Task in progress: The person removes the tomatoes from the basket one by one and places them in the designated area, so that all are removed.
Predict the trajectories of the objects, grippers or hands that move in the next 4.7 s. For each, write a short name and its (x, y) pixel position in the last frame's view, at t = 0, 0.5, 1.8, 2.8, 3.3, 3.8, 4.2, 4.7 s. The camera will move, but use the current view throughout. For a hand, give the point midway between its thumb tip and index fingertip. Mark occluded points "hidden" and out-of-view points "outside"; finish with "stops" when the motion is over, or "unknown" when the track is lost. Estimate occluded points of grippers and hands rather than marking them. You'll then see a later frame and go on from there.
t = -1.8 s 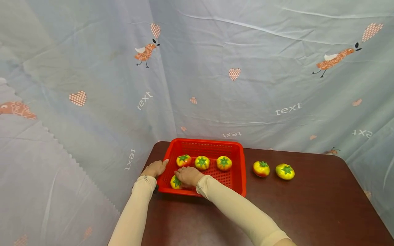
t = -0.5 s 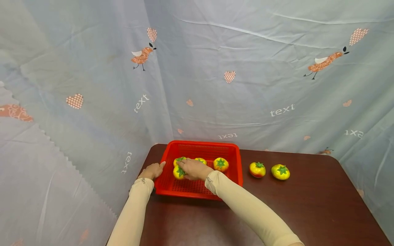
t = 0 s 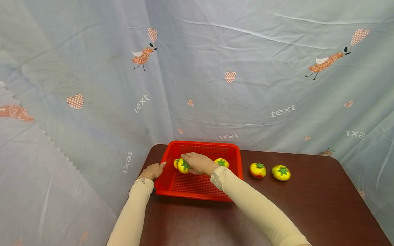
yellow tomato with green stem: (184, 165) (199, 155) (241, 146) (285, 151) (303, 166) (309, 173) (310, 177) (311, 178)
right hand: (177, 163) (191, 153) (232, 144) (276, 150) (295, 165) (301, 171) (302, 175) (303, 176)

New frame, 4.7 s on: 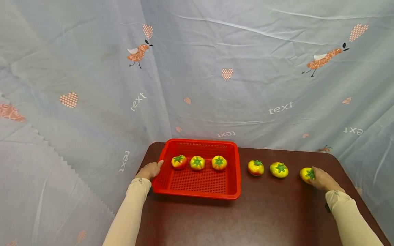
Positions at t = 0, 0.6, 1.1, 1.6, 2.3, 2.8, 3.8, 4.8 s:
right hand: (301, 173) (300, 173) (300, 173) (300, 170) (289, 159) (282, 156) (258, 145) (239, 143)

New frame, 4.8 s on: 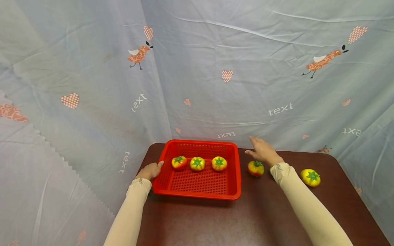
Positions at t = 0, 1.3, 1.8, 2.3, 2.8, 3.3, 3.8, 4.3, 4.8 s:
yellow-red tomato with green stem: (219, 163) (219, 163) (219, 163) (219, 163) (218, 163) (218, 164) (217, 163) (217, 159) (222, 154)
right hand: (239, 144) (223, 151) (217, 156) (212, 161) (211, 162) (211, 162) (210, 161) (210, 157) (215, 153)

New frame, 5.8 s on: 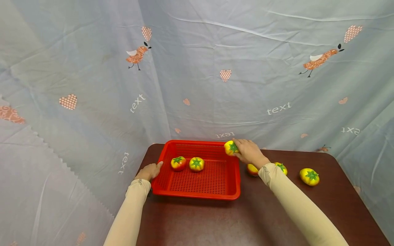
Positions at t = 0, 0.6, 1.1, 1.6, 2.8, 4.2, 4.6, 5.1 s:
yellow-red tomato with green stem: (231, 148) (242, 149) (250, 159) (256, 171) (257, 187) (255, 189) stops
right hand: (224, 147) (234, 147) (242, 158) (248, 169) (250, 185) (248, 186) stops

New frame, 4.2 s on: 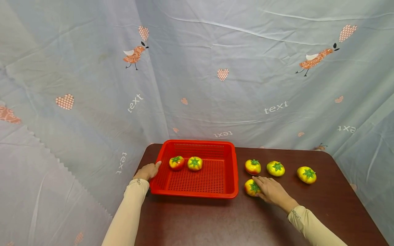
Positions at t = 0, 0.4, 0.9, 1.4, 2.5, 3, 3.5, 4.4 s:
right hand: (246, 185) (245, 185) (245, 185) (245, 185) (237, 169) (231, 165) (223, 161) (209, 156)

